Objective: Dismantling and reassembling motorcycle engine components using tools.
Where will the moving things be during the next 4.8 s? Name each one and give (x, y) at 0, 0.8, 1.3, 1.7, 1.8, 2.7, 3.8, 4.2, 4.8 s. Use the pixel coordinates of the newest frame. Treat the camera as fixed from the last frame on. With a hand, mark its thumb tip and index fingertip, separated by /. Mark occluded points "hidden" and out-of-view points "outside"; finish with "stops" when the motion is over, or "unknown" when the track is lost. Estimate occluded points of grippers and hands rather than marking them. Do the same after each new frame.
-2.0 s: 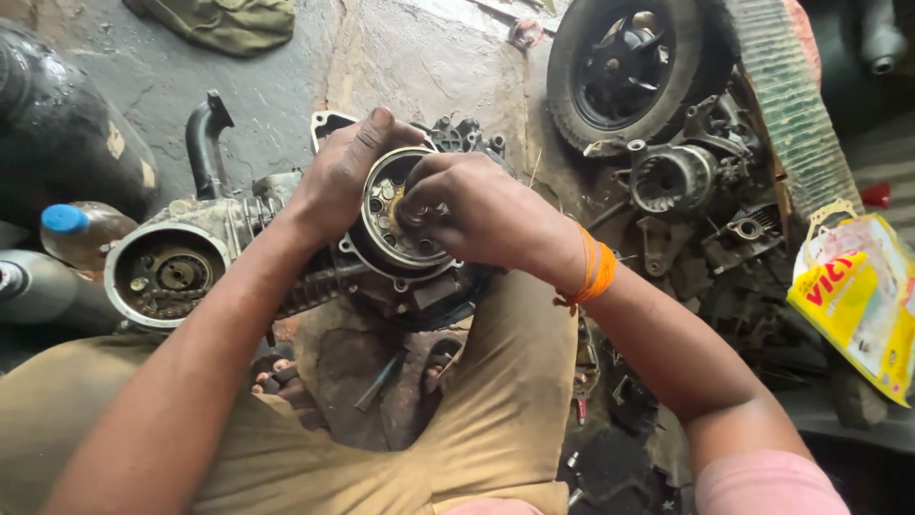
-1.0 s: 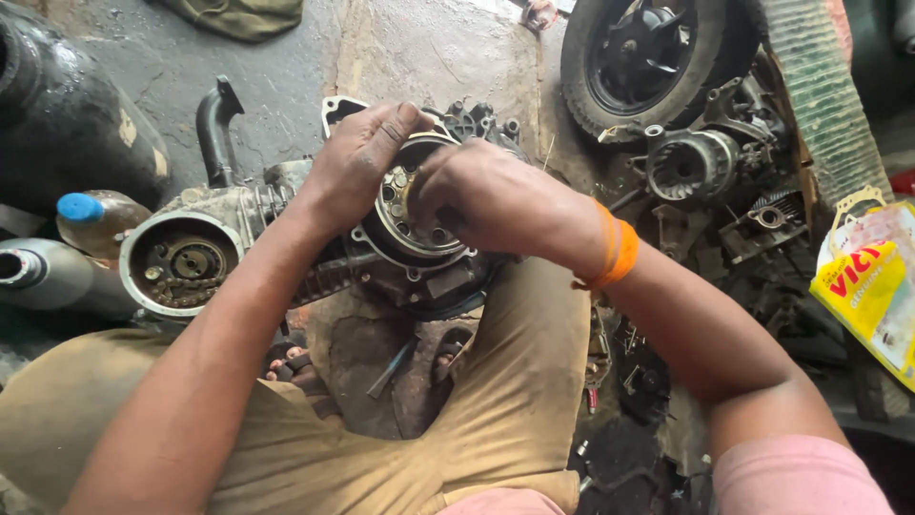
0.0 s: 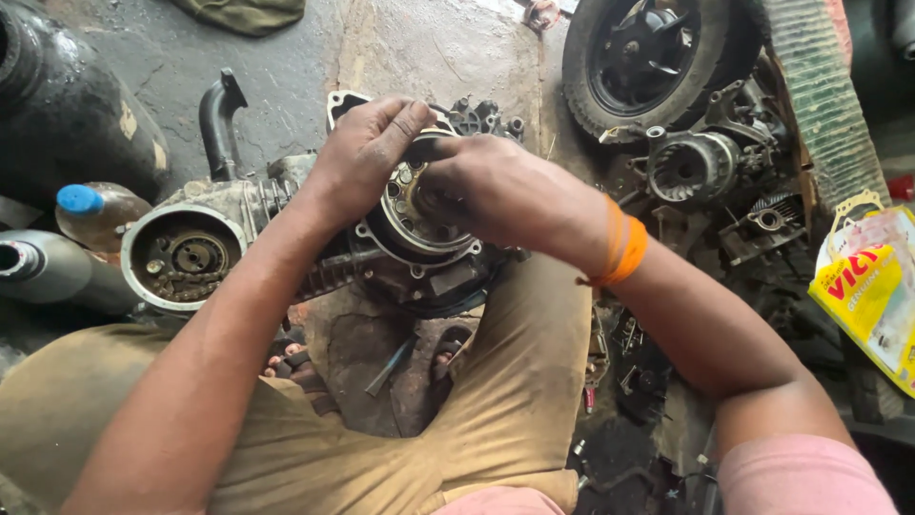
silver flanged nut: hidden hidden hidden hidden hidden (439, 195) (449, 202) (469, 337) (440, 357)
left hand: (423, 105)/(432, 121) (428, 111)/(431, 133) (426, 113)/(433, 127) (428, 113)/(435, 125) (430, 113)/(433, 128) (429, 117)/(432, 130) (419, 116)/(424, 124) (406, 299)/(409, 289) (422, 365)/(430, 362)
right hand: (432, 207)/(439, 193) (430, 221)/(421, 189) (438, 219)/(434, 201) (432, 211)/(434, 176) (452, 204)/(446, 178) (444, 217)/(427, 190) (447, 232)/(443, 189) (455, 357)/(474, 321) (434, 372)/(450, 341)

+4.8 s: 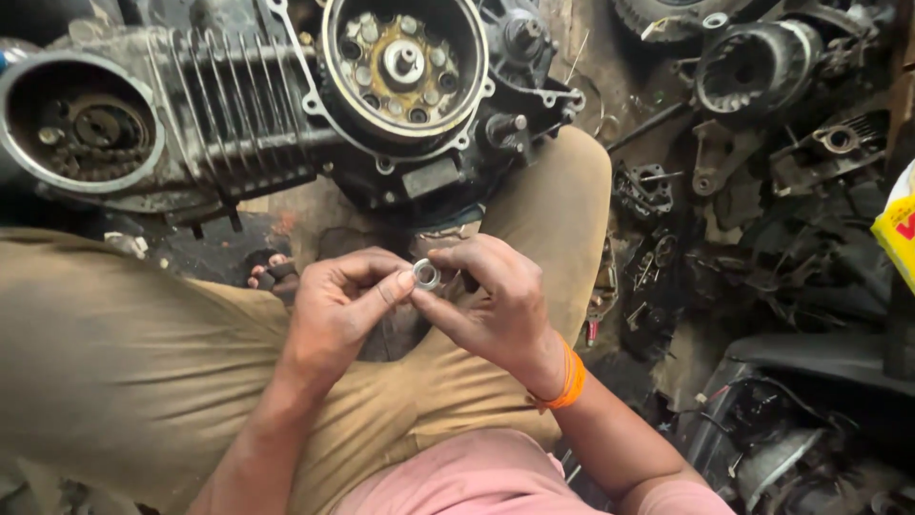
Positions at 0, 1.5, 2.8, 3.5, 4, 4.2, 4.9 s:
silver flanged nut: (425, 273) (433, 279) (371, 239) outside (126, 30) (113, 27) (118, 26)
steel flywheel nut: hidden hidden (552, 259) (493, 193) (333, 16) stops
left hand: (406, 280)/(415, 277) (407, 274)/(414, 286) (366, 238)/(366, 249) outside (109, 27)/(131, 27) (88, 16)/(115, 20) (100, 17)/(121, 21)
right hand: (415, 290)/(436, 257) (429, 293)/(448, 261) (548, 261)/(555, 254) (588, 141)/(604, 122) (337, 3)/outside outside (351, 37)/(345, 12)

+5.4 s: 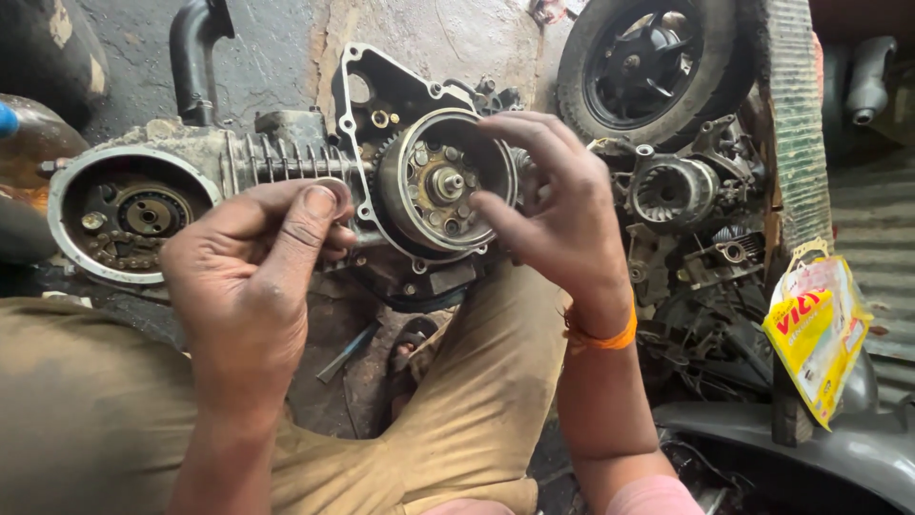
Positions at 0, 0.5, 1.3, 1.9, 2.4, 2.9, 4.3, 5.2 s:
silver flanged nut: (332, 197) (371, 212) (383, 220) (384, 222) (378, 217) (345, 193) (355, 197) (358, 199)
left hand: (320, 195)/(334, 187) (357, 214)/(373, 201) (375, 225)/(387, 211) (379, 225)/(390, 211) (370, 222)/(379, 207) (340, 196)/(347, 181) (348, 209)/(322, 190) (340, 193)/(349, 180)
right hand: (469, 202)/(479, 123) (450, 199)/(448, 144) (456, 203)/(456, 143) (453, 204)/(438, 171) (435, 184)/(472, 182) (433, 179)/(481, 180) (424, 165)/(475, 170) (426, 179)/(477, 174)

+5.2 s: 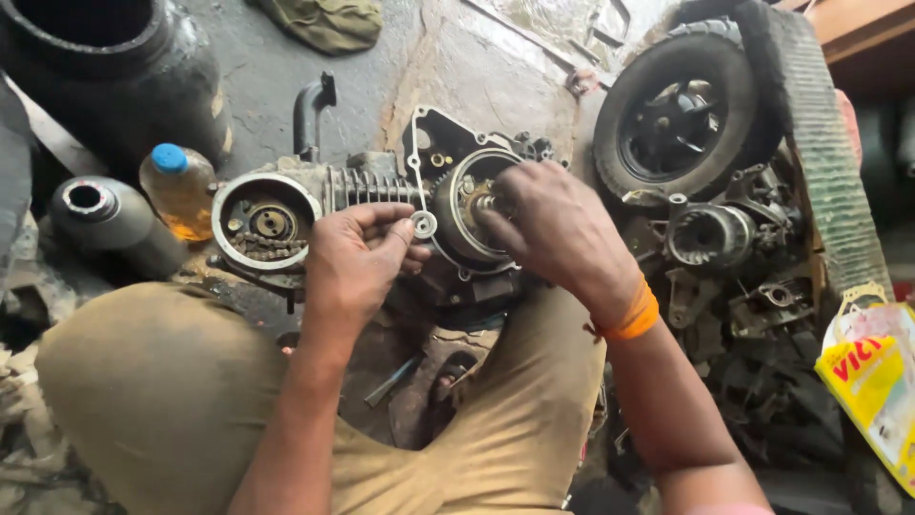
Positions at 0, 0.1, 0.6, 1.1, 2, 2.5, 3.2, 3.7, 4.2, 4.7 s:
metal timing chain: (265, 248) (265, 248) (265, 248) (265, 248) (265, 248) hidden hidden hidden (220, 237) (236, 236)
left hand: (410, 219)/(417, 211) (410, 219)/(416, 210) (411, 223)/(412, 205) (411, 227)/(411, 212) (410, 227)/(410, 212) (235, 172)/(257, 182) (218, 232)/(211, 226) (234, 242)/(216, 223) (210, 244)/(196, 220) (225, 242)/(217, 220)
right hand: (478, 207)/(518, 204) (475, 200)/(512, 205) (473, 204)/(512, 197) (478, 193)/(524, 202) (476, 197)/(509, 204) (489, 201)/(515, 200) (492, 218)/(500, 217) (524, 210)/(520, 217) (578, 210)/(543, 224) (571, 210)/(539, 221)

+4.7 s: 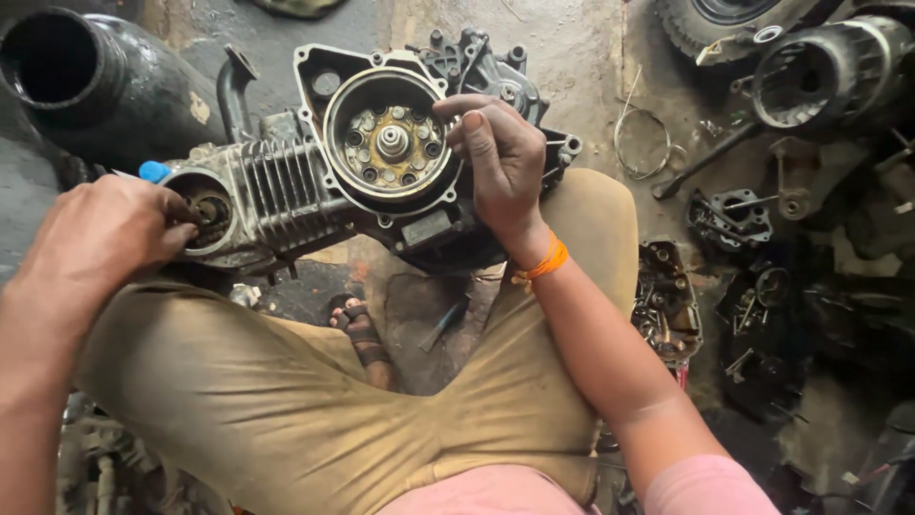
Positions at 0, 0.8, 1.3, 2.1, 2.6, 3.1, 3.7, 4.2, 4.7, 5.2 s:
steel flywheel nut: (392, 140) (392, 140) (392, 140) (392, 140) (392, 140) (392, 140) (377, 125) (391, 127) (404, 128) (417, 130)
metal timing chain: (202, 225) (199, 212) (195, 191) (194, 199) (180, 202) (165, 200) (119, 225) (119, 225) (119, 225) hidden
left hand: (188, 232)/(182, 214) (180, 223)/(182, 209) (155, 186)/(151, 173) (150, 205)/(156, 198) (130, 207)/(133, 205) (97, 177)/(92, 177) (342, 180)/(270, 121) (335, 175)/(281, 134) (313, 163)/(278, 131) (141, 60)/(133, 82)
right hand: (471, 114)/(454, 137) (472, 99)/(458, 128) (468, 95)/(457, 122) (464, 94)/(455, 120) (458, 90)/(450, 113) (448, 82)/(441, 104) (341, 141)/(381, 128) (347, 136)/(356, 127) (328, 126)/(328, 109) (496, 4)/outside

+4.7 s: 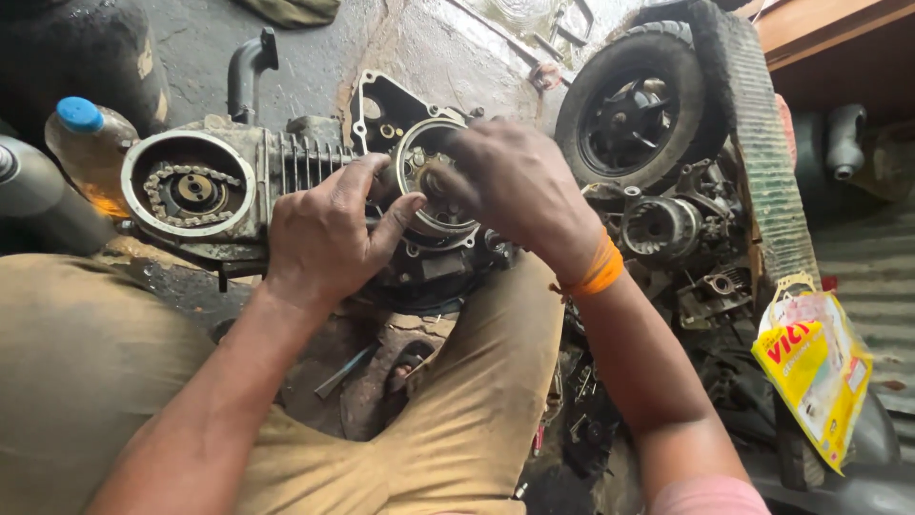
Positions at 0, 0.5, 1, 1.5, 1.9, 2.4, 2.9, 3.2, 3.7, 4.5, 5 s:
motorcycle engine: (350, 189) (350, 189) (350, 222) (367, 239) (435, 206) (480, 207) (515, 246) (527, 236) (508, 235) (458, 249) (483, 147)
steel flywheel nut: (441, 183) (445, 187) (414, 222) (419, 274) hidden hidden hidden hidden hidden hidden hidden
teal plastic bucket: (445, 298) (445, 298) (445, 298) (445, 298) (445, 298) (445, 298) (445, 298) (445, 298) (445, 298) (397, 252) (375, 231)
left hand: (418, 197)/(383, 159) (271, 52)/(231, 62) (286, 101)/(215, 111) (275, 103)/(236, 93) (383, 61)/(347, 73) (485, 46)/(455, 50) (589, 127)/(587, 90) (587, 133)/(586, 106) (531, 118)/(522, 82) (348, 325)/(362, 328) (291, 113)/(330, 152)
right hand: (441, 170)/(440, 156) (547, 120)/(555, 119) (518, 147)/(494, 168) (537, 150)/(505, 177) (602, 177)/(583, 192) (619, 318)/(600, 299) unknown

